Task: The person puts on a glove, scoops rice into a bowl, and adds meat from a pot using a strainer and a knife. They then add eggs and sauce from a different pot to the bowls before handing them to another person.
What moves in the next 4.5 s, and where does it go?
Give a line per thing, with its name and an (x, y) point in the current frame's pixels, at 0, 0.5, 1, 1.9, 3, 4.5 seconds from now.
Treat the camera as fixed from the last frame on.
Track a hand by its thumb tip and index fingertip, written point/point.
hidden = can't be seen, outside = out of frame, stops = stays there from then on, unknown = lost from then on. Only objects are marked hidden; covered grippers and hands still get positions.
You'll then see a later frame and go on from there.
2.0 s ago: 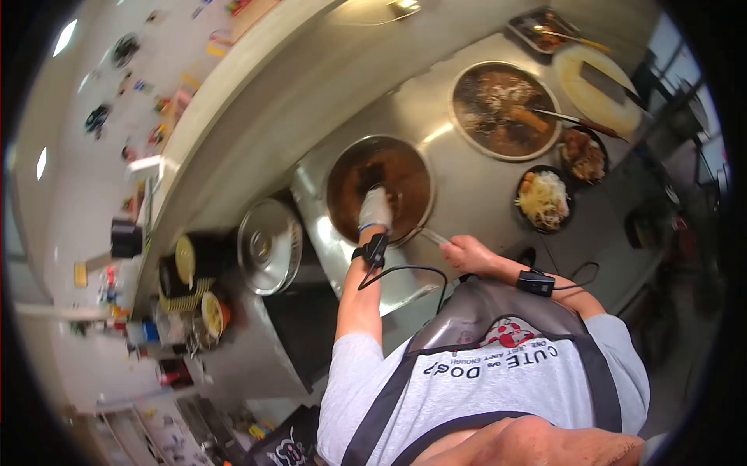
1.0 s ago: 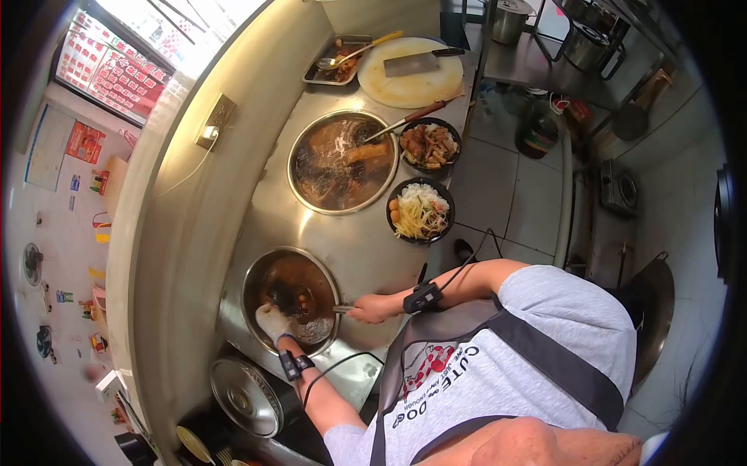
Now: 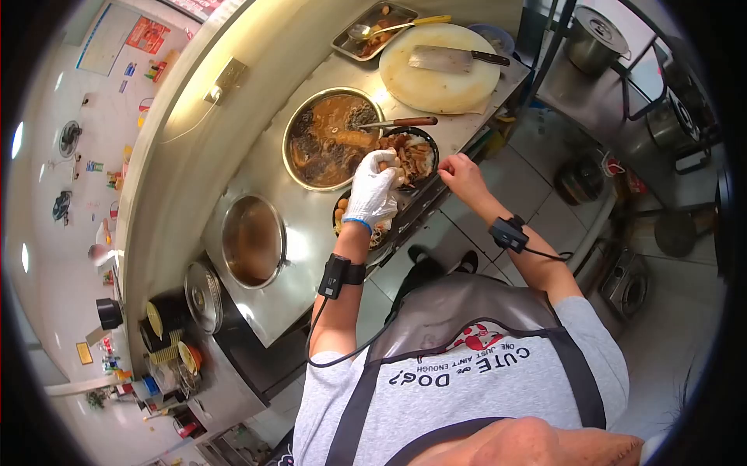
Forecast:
pair of braised eggs: (386, 165) (375, 162) (384, 168) hidden (424, 171) (424, 171)
left hand: (394, 169)/(393, 154) (375, 161)/(374, 147) (378, 166)/(379, 153) (423, 166)/(424, 150) (364, 172)/(360, 170) (380, 42)/(395, 47)
right hand: (441, 172)/(445, 169) (428, 173)/(434, 168) (416, 143)/(416, 139) (445, 123)/(429, 116) (467, 122)/(466, 117) (449, 72)/(443, 62)

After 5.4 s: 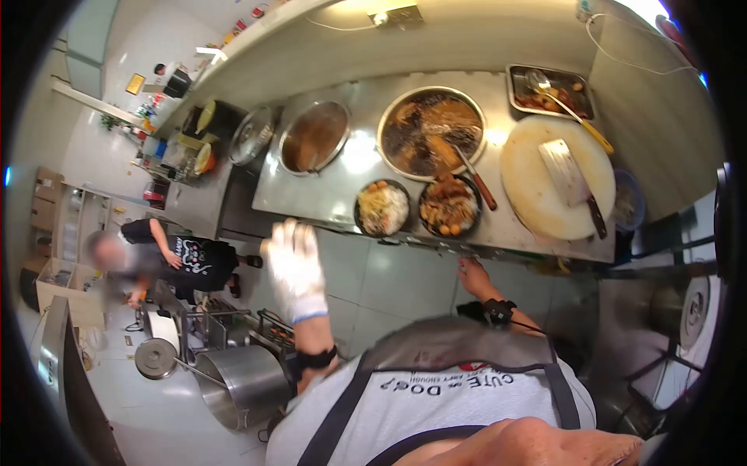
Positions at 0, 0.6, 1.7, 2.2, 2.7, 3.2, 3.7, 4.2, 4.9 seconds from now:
yellow-handled ladle: (570, 111) (570, 111) (570, 111) (570, 111) (570, 111) (562, 107) (497, 106) (455, 126) (443, 130)
left hand: (265, 241)/(280, 223) (260, 365)/(255, 354) (281, 356)/(276, 350) (350, 288)/(355, 286) (437, 230)/(431, 238) (427, 229)/(418, 241) (393, 200)/(385, 211) (347, 362)/(345, 360) (354, 350)/(359, 352)
right hand: (457, 270)/(460, 263) (426, 222)/(432, 216) (417, 218)/(420, 214) (415, 260)/(416, 257) (550, 212)/(556, 204) (589, 138)/(593, 135) (531, 128)/(535, 131) (489, 141)/(493, 135) (474, 131)/(483, 139)

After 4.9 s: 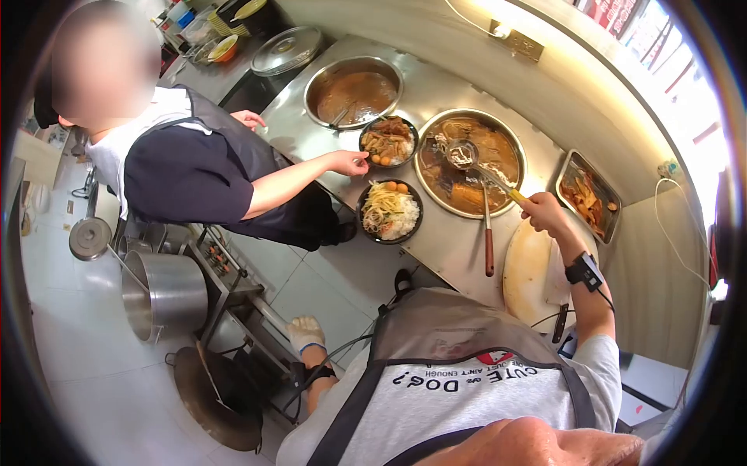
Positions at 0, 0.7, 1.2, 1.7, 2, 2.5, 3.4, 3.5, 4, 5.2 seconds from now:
yellow-handled ladle: (493, 177) (441, 151) (426, 144) (428, 149) (458, 158) (484, 173) (493, 184) (494, 185) (571, 207) (590, 218)
small piece of braised meat: hidden hidden hidden hidden hidden (396, 122) (390, 109) (392, 109) hidden (538, 251)
left hand: (290, 319)/(294, 323) (298, 297)/(305, 299) (318, 199)/(326, 194) (347, 101)/(348, 95) (384, 114)/(386, 107) (390, 115)/(394, 114) (393, 107)/(394, 107) (393, 104)/(394, 104) (511, 185)/(510, 188) (454, 138)/(458, 134)
right hand: (522, 201)/(524, 213) (479, 170)/(486, 183) (455, 166)/(461, 170) (459, 178)/(463, 184) (491, 193)/(489, 197) (508, 214)/(506, 216) (512, 228)/(520, 215) (512, 231)/(519, 218) (579, 252)/(574, 257) (493, 237)/(488, 249)

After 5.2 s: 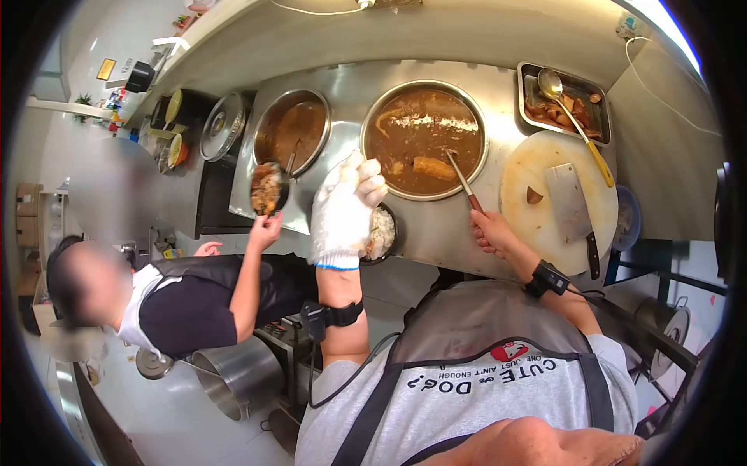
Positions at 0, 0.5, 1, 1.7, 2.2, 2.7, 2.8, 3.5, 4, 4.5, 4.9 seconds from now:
wooden-handled strainer: (460, 175) (450, 173) (457, 172) (474, 167) (467, 180) (457, 185) (459, 183) (470, 163) (454, 155) (448, 155) (439, 171)
left hand: (349, 168)/(358, 155) (316, 177)/(330, 171) (310, 179)/(324, 166) (305, 177)/(312, 179) (297, 188)/(308, 181) stops
right hand: (472, 211)/(473, 225) (474, 237)/(479, 249) (485, 241)/(489, 252) (528, 221)/(542, 222) (524, 222)/(527, 231) (514, 234)/(516, 247) (511, 237)/(516, 250) (525, 240)/(535, 231) (496, 229)/(507, 224) (477, 214)/(487, 212) (469, 219)/(480, 226)

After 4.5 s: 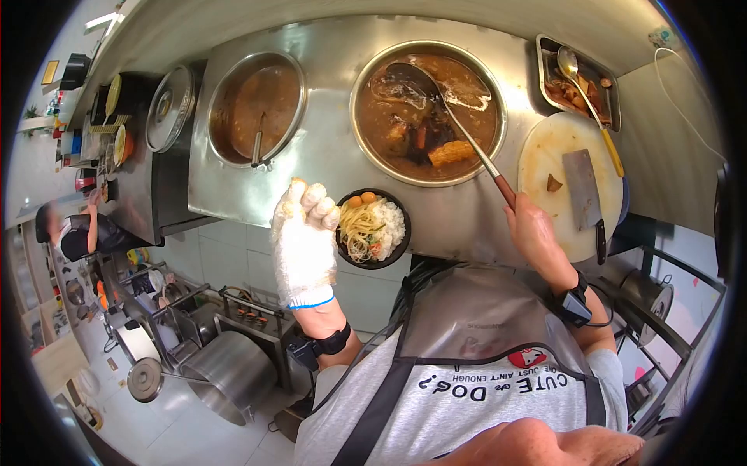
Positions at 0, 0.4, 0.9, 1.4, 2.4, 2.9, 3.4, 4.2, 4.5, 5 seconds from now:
wooden-handled strainer: (467, 135) (456, 154) (456, 163) (465, 163) (514, 132) (509, 148) (504, 167) (490, 172) stops
left hand: (289, 194)/(299, 183) (290, 196)/(301, 185) (288, 201)/(297, 191) (289, 200)/(299, 189) (287, 202)/(298, 190) (288, 200)/(300, 186) (288, 201)/(300, 187) (288, 207)/(300, 191) (294, 203)/(301, 197) (290, 202)/(300, 191)
right hand: (507, 210)/(518, 207) (499, 215)/(508, 222) (509, 227)/(511, 236) (523, 234)/(517, 240) (564, 211)/(571, 198) (570, 209)/(578, 208) (561, 202)/(568, 210) (564, 217)/(559, 224) stops

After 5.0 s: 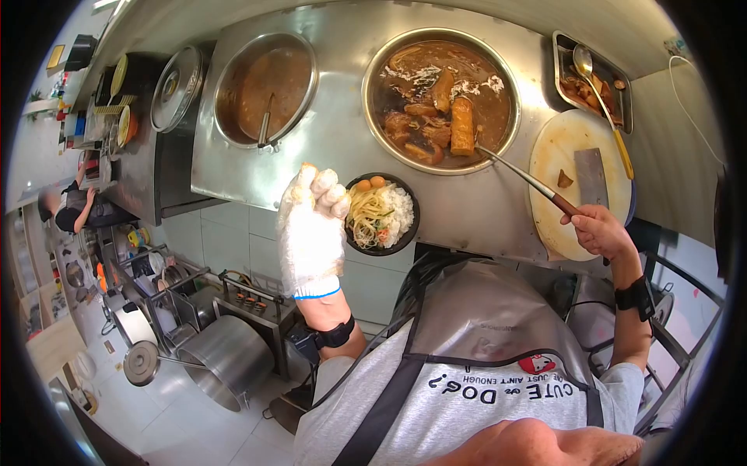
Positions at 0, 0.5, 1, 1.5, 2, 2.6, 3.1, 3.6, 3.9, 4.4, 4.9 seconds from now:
small steel ladle: (265, 125) (265, 125) (265, 125) (265, 125) (265, 125) (265, 125) (265, 125) (265, 125) (269, 126) (274, 88) (251, 91)
wooden-handled strainer: (504, 163) (515, 153) (537, 135) (536, 117) (532, 124) (532, 124) (305, 92) (244, 137) (264, 120) stops
left hand: (299, 180)/(309, 170) (294, 180)/(306, 171) (300, 174)/(315, 160) (299, 176)/(310, 160) (300, 175)/(316, 162) (295, 292)/(307, 285) (170, 277)/(174, 260) (151, 262)/(154, 262) (156, 261)/(158, 258) (155, 260)/(158, 258) (157, 241)/(159, 238)
right hand: (575, 218)/(567, 224) (578, 238)/(582, 224) (594, 244)/(599, 225) (592, 232)/(603, 206) (588, 239)/(600, 216) (593, 219)/(584, 216) (394, 185)/(386, 185) (237, 183)/(248, 188) (257, 150)/(269, 144) (264, 113)/(273, 112) (279, 144)/(284, 137)

